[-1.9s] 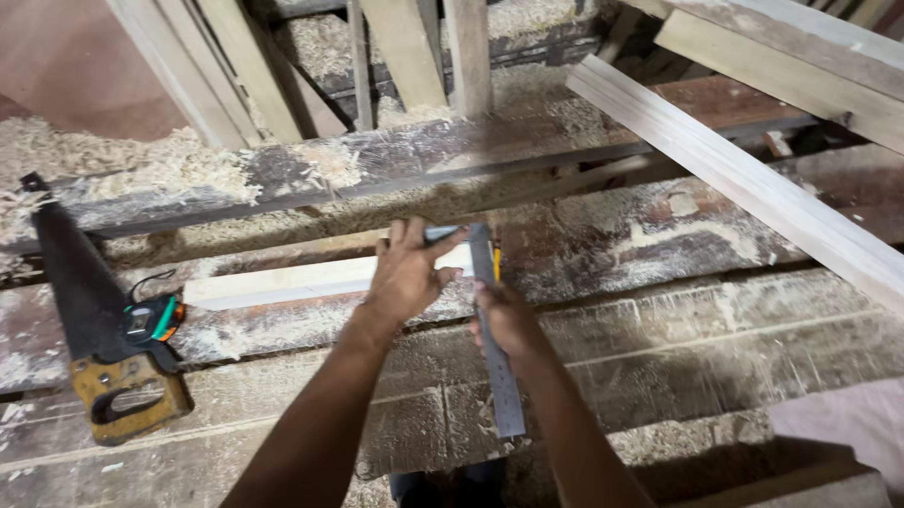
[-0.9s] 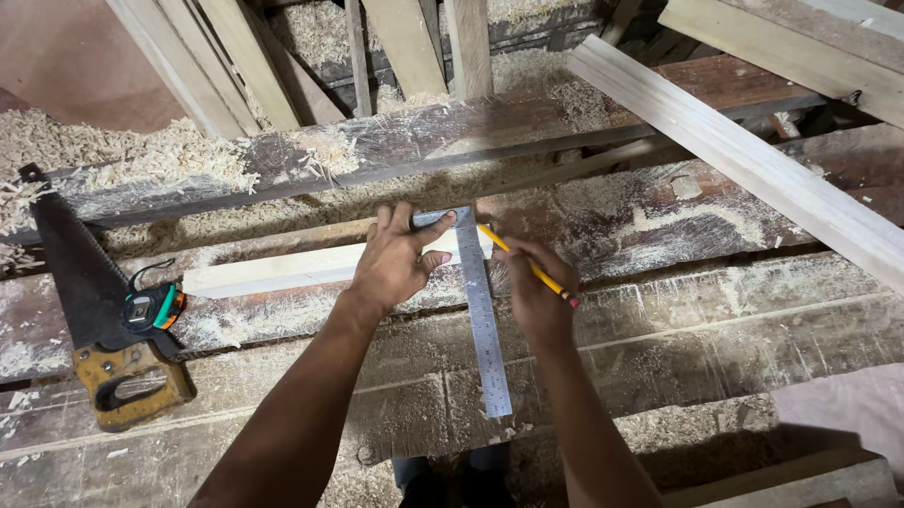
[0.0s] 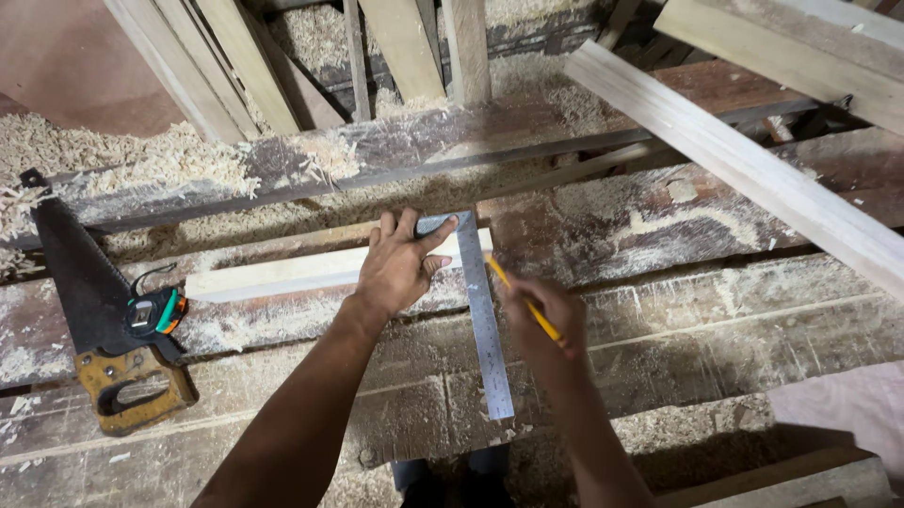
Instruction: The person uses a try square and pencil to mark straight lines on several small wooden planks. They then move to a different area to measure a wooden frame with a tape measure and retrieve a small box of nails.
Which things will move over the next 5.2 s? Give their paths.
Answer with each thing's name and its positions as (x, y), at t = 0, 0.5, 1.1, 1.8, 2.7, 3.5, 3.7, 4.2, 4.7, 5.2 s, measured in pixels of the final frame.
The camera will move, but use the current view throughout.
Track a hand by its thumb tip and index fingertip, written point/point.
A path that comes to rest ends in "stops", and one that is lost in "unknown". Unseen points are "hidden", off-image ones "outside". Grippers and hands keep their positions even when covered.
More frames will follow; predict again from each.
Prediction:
metal try square: (480, 299) (480, 301) (395, 305) (303, 328) (299, 329) (301, 328) (301, 327) (304, 327) (311, 300) (520, 249)
yellow pencil: (530, 305) (545, 288) (438, 293) (401, 316) (372, 295) (369, 300) (377, 322) (382, 305) (347, 324) (536, 276)
left hand: (441, 264)/(453, 226) (445, 269)/(454, 229) (382, 277)/(390, 229) (316, 287)/(319, 248) (314, 286)/(317, 247) (312, 284)/(318, 246) (312, 284)/(318, 246) (315, 284)/(322, 249) (326, 285)/(320, 239) (436, 275)/(438, 230)
right hand: (514, 293)/(507, 285) (523, 279)/(515, 288) (430, 303)/(426, 312) (406, 291)/(396, 324) (369, 282)/(369, 267) (368, 287)/(365, 275) (377, 313)/(369, 312) (383, 295)/(377, 296) (338, 339)/(365, 293) (517, 292)/(544, 253)

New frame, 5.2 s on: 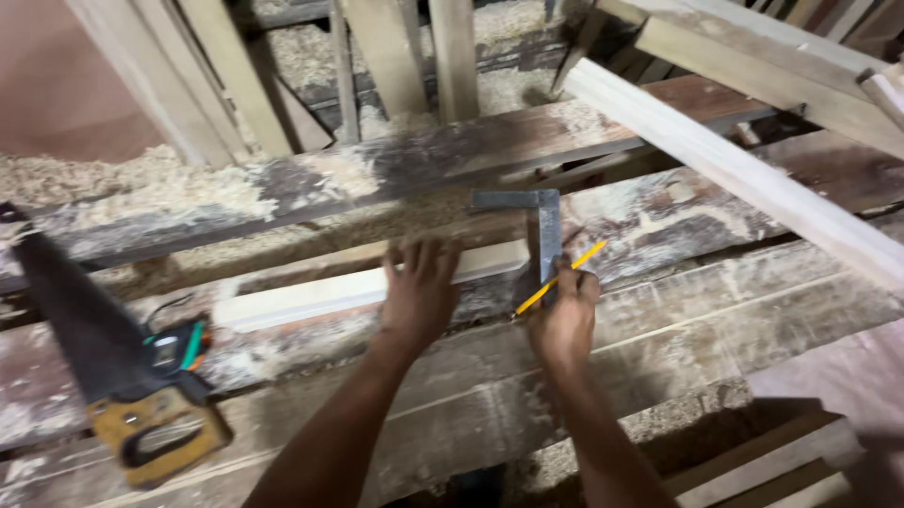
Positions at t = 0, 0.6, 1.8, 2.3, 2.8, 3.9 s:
metal try square: (549, 254) (567, 232) (568, 252) (568, 252) (568, 252) hidden
yellow pencil: (559, 279) (559, 254) (559, 245) (559, 245) (559, 245) hidden
pair of short pale wooden planks: (371, 288) (364, 269) (371, 281) (388, 276) (393, 273) outside
left hand: (457, 286)/(457, 241) (447, 262)/(440, 230) (413, 303)/(388, 240) (406, 301)/(375, 241) (400, 307)/(372, 250) outside
right hand: (538, 297)/(562, 257) (551, 271)/(549, 238) (468, 283)/(445, 233) (437, 295)/(419, 244) (443, 295)/(424, 242) outside

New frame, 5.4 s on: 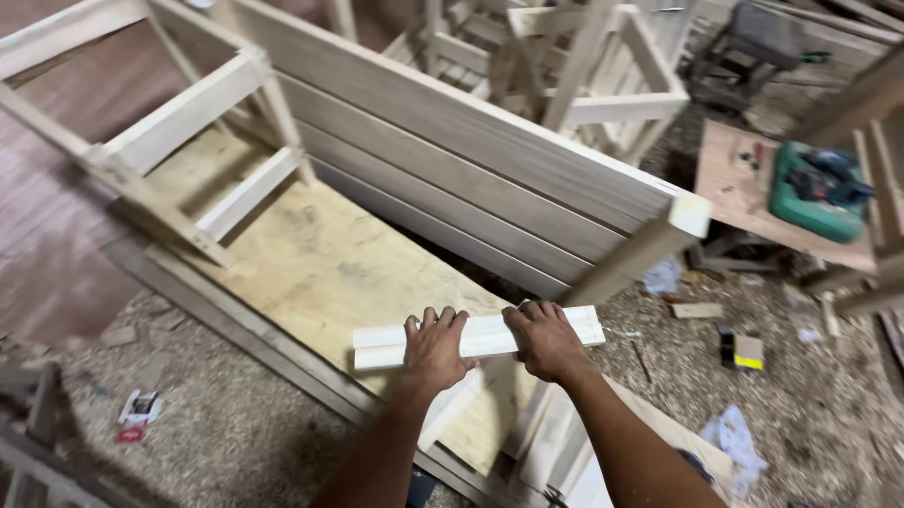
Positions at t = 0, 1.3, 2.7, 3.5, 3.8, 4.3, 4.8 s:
pair of short pale wooden planks: (480, 337) (442, 357) (467, 376) (523, 343) stops
left hand: (475, 365)/(462, 318) (448, 379)/(426, 356) (450, 378)/(455, 360) (613, 347)/(629, 314) (766, 462)/(795, 435) outside outside
right hand: (517, 359)/(507, 312) (469, 359)/(442, 327) (484, 367)/(462, 338) (657, 371)/(689, 345) outside/(872, 505) outside outside

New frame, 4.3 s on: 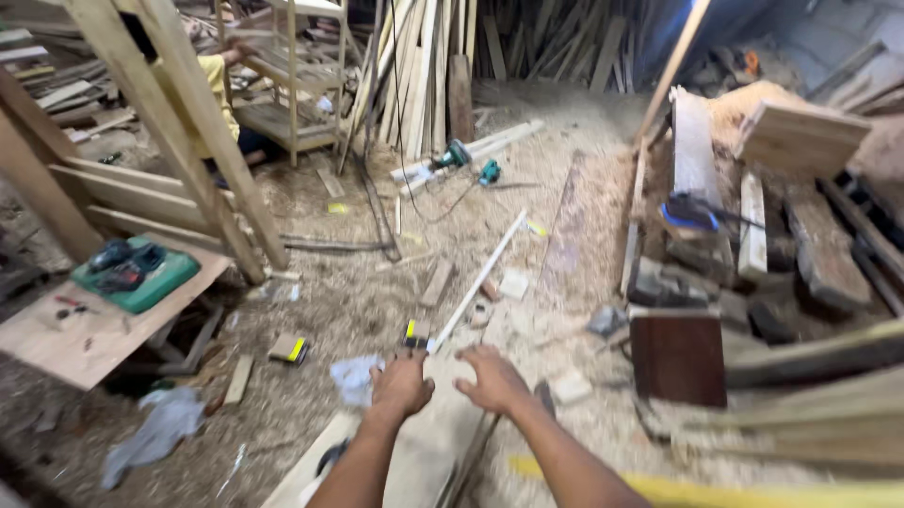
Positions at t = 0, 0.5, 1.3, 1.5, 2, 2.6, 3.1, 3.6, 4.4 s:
left hand: (434, 389)/(427, 357) (425, 329)/(418, 308) (347, 303)/(339, 278) (333, 308)/(317, 283) (307, 302)/(283, 287) (170, 277)/(145, 271) (43, 264)/(10, 259) outside outside
right hand: (449, 382)/(452, 352) (452, 317)/(449, 292) (389, 270)/(369, 249) (379, 276)/(355, 263) (321, 282)/(300, 271) (159, 253)/(129, 245) (56, 208)/(23, 196) outside outside

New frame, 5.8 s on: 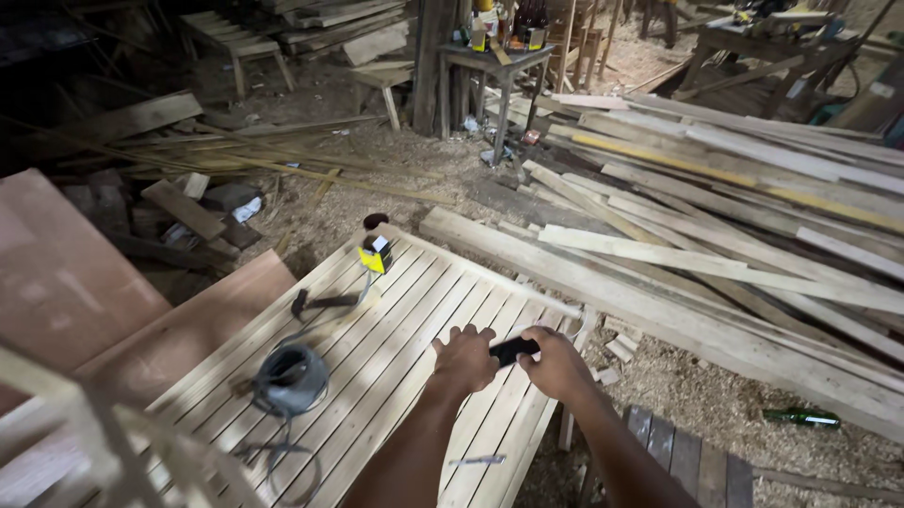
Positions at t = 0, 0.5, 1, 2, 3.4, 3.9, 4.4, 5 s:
small yellow and black cardboard nail box: (376, 254) (376, 254) (376, 254) (376, 254) (374, 258) (376, 260) (403, 268) (368, 249)
left hand: (490, 366)/(491, 338) (520, 320)/(517, 300) (507, 276)/(501, 260) (425, 266)/(413, 255) (396, 281)/(382, 272) (392, 283)/(379, 271) (400, 286)/(394, 272) (364, 264)/(362, 260)
right hand: (519, 356)/(522, 334) (543, 314)/(547, 298) (524, 259)/(524, 246) (434, 245)/(428, 219) (398, 279)/(378, 260) (390, 275)/(389, 276) (418, 276)/(413, 282) (390, 248)/(384, 255)

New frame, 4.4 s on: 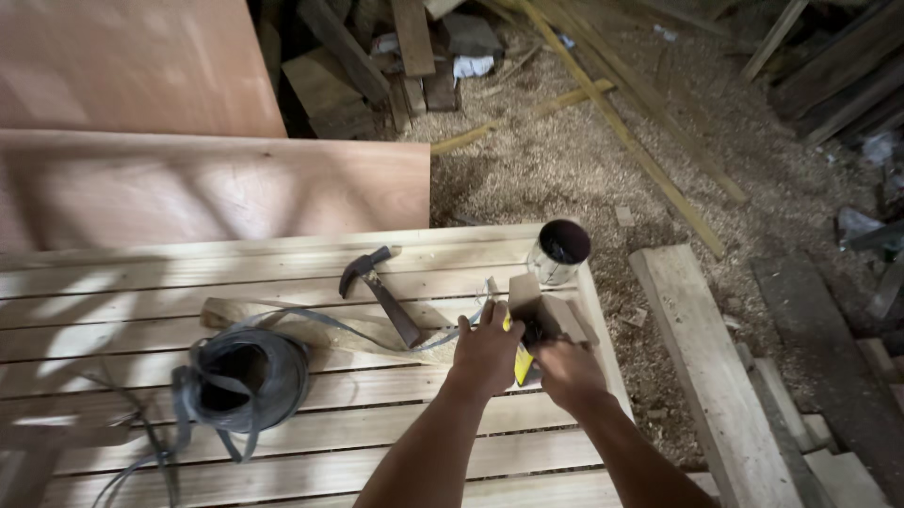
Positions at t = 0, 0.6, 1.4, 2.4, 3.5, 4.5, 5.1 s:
small yellow and black cardboard nail box: (531, 343) (474, 321) outside hidden hidden hidden hidden
left hand: (503, 362)/(517, 329) (444, 339)/(453, 321) outside unknown
right hand: (546, 366)/(531, 363) (519, 341)/(500, 341) outside unknown

